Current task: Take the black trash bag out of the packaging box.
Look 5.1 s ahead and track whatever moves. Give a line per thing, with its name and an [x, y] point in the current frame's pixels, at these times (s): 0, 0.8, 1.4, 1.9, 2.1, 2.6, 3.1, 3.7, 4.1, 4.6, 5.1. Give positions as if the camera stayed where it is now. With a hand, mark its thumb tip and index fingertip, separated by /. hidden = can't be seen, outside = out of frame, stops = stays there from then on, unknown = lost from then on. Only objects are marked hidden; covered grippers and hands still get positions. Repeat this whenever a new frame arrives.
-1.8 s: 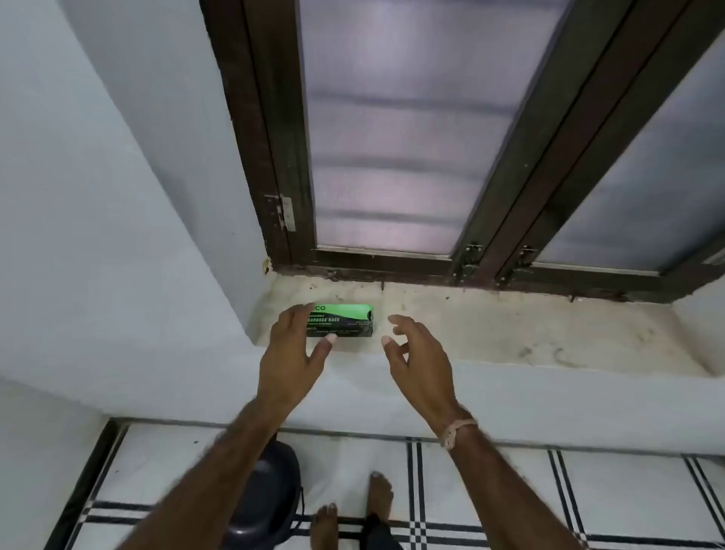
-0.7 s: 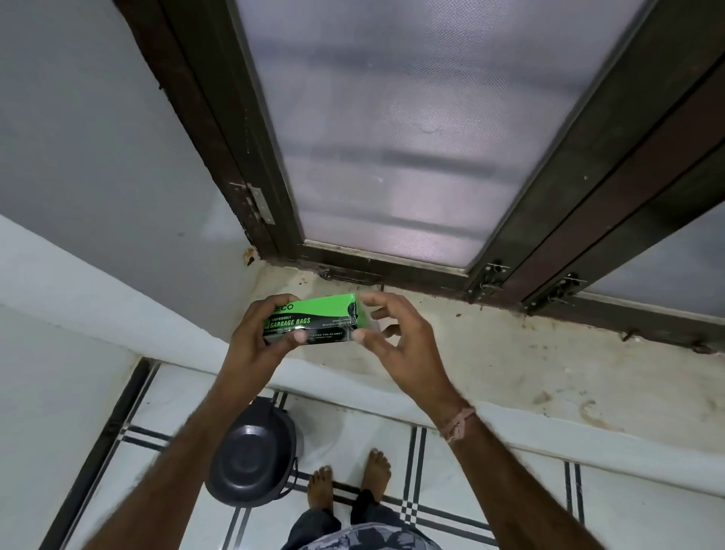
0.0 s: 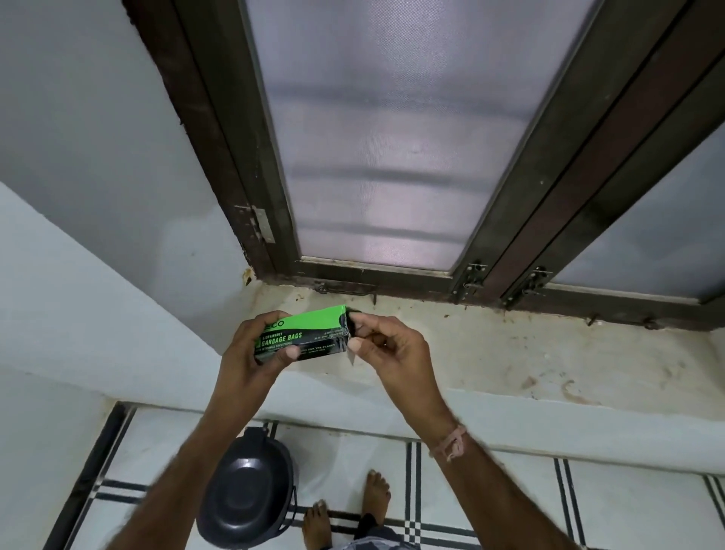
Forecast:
green and black garbage bag box: [304, 333] [308, 317] [318, 327] [308, 327] stops
roll of black trash bags: hidden [369, 345] [377, 335] [335, 363] [336, 381] [321, 414] [302, 417] [298, 413] [295, 420] [300, 415] [298, 411]
left hand: [295, 349]/[287, 316] [298, 329]/[302, 291] [303, 335]/[301, 295] [324, 327]/[336, 317] [320, 339]/[341, 335] [312, 358]/[345, 361] [293, 364]/[329, 368] [279, 364]/[324, 366] [277, 364]/[324, 365] stops
right hand: [353, 342]/[353, 317] [361, 344]/[360, 329] [391, 341]/[392, 336] [329, 334]/[329, 333] [336, 334]/[336, 356] [379, 343]/[358, 350] [339, 366]/[341, 381] [340, 365]/[330, 368] [326, 357]/[315, 372] [353, 352]/[334, 363] [345, 360]/[340, 368]

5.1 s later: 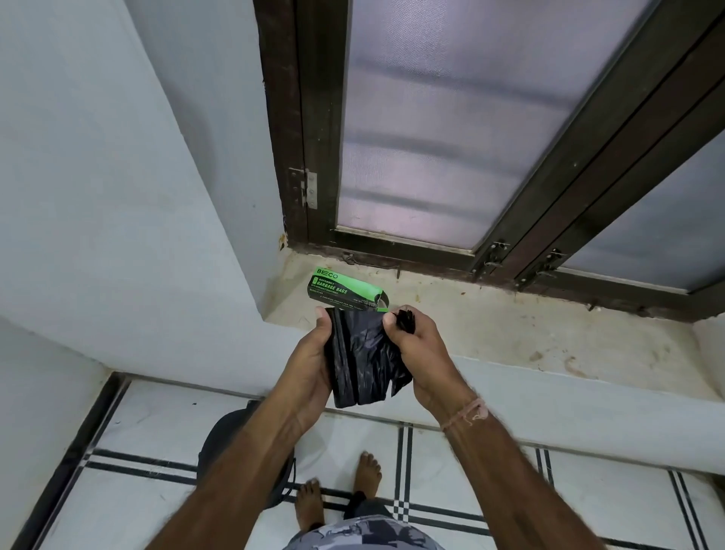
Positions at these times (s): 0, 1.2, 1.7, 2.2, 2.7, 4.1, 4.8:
roll of black trash bags: [341, 357] [343, 358] [346, 362] [355, 362] [348, 352] [357, 341] [434, 306]
single black trash bag: hidden hidden hidden hidden [398, 352] [429, 374] [456, 365]
left hand: [324, 308]/[364, 317] [335, 311]/[369, 318] [345, 322]/[368, 328] [347, 319]/[368, 323] [340, 308]/[348, 318] [351, 304]/[359, 311] [367, 306]/[342, 265]
right hand: [385, 316]/[379, 323] [374, 308]/[361, 320] [366, 319]/[366, 323] [372, 319]/[367, 323] [397, 304]/[392, 311] [405, 324]/[398, 327] [446, 315]/[444, 311]

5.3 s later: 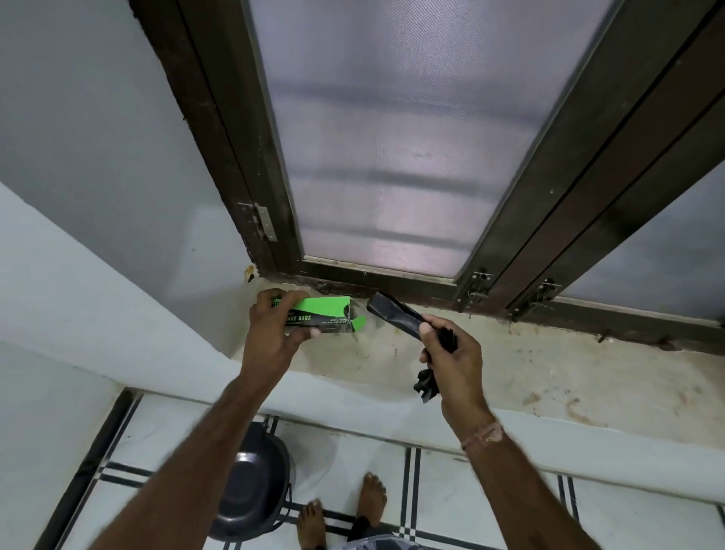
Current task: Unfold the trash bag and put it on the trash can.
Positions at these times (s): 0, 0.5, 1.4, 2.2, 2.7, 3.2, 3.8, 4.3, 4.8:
green and black garbage bag box: [314, 313] [312, 308] [324, 320] [311, 324] [310, 335] [305, 339] [302, 334] [307, 331] [308, 332]
roll of black trash bags: [408, 321] [393, 329] [383, 314] hidden hidden hidden hidden hidden hidden
single black trash bag: [428, 380] [434, 374] [404, 362] [387, 354] [376, 374] [366, 387] [351, 377] [379, 364] [374, 363]
left hand: [320, 329]/[307, 301] [315, 324]/[305, 294] [328, 340]/[318, 302] [311, 344]/[299, 309] [308, 352]/[303, 320] [307, 352]/[296, 321] [305, 350]/[292, 318] stops
right hand: [425, 327]/[421, 317] [414, 331]/[408, 318] [381, 310]/[387, 312] [359, 333]/[359, 313] [345, 348]/[343, 330] [340, 340]/[331, 339] [351, 314]/[336, 320] [355, 335]/[368, 293] [349, 336]/[351, 310]

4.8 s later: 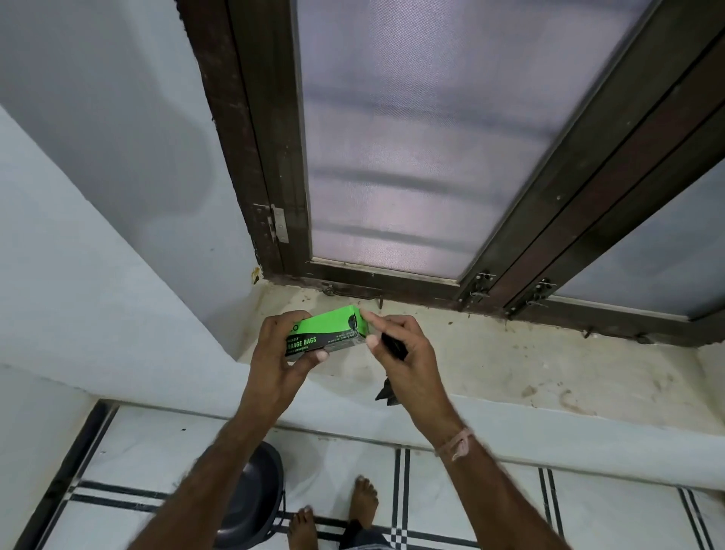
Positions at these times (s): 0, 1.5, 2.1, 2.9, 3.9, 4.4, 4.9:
single black trash bag: [392, 361] [403, 365] [392, 367] [304, 415] outside outside outside
left hand: [323, 351]/[308, 316] [326, 360]/[321, 325] [325, 350]/[324, 317] [314, 395]/[311, 408] outside outside outside
right hand: [367, 335]/[367, 310] [369, 331]/[369, 338] [366, 342]/[366, 325] [302, 349]/[277, 379] outside outside outside

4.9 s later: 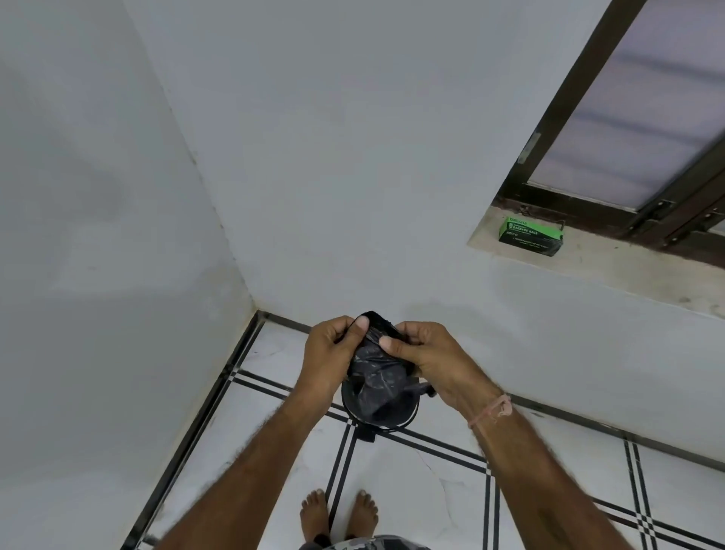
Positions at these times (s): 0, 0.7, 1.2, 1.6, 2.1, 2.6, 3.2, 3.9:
single black trash bag: [377, 365] [379, 358] [383, 352] [387, 350] [379, 337] [394, 367] [399, 374] [390, 356]
left hand: [365, 316]/[372, 336] [364, 320]/[359, 334] [356, 322]/[367, 326] [378, 329]/[369, 337] [350, 317]/[354, 329] [322, 324]/[331, 328] [403, 335]/[408, 354] [373, 319]/[386, 329]
right hand: [379, 342]/[378, 343] [385, 351]/[389, 335] [414, 320]/[409, 325] [416, 320]/[428, 324] [404, 324]/[406, 330] [437, 306]/[428, 324] [419, 296]/[413, 308] [413, 316]/[398, 326]

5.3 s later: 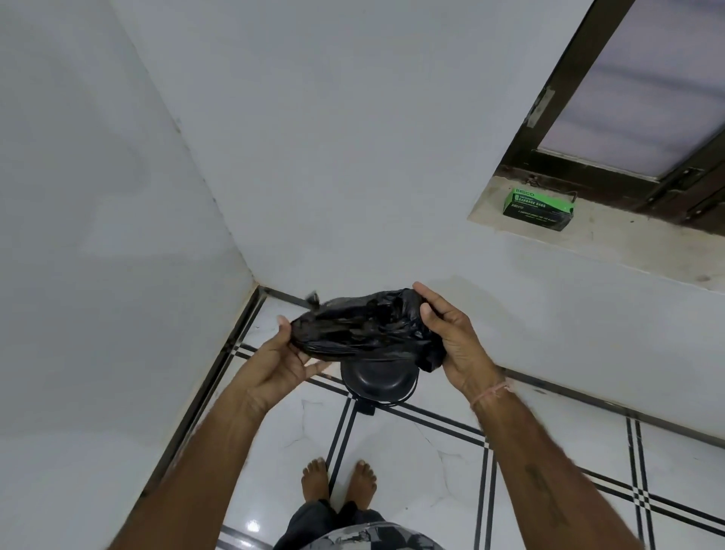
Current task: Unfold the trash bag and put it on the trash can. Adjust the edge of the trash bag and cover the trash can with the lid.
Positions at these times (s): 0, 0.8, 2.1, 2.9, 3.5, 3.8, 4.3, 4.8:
single black trash bag: [366, 328] [345, 298] [337, 320] [376, 364] [379, 363] [380, 370] [378, 350] [381, 352]
left hand: [285, 312]/[316, 321] [300, 251]/[325, 261] [261, 274]/[303, 284] [364, 342]/[370, 345] [354, 346]/[355, 338] [375, 350]/[370, 354] [359, 333]/[355, 331] [354, 335]/[352, 338]
right hand: [419, 310]/[414, 291] [391, 238]/[371, 250] [409, 295]/[393, 293] [404, 345]/[393, 350] [423, 357]/[408, 355] [416, 352]/[405, 355] [406, 342]/[402, 339] [416, 349]/[410, 368]

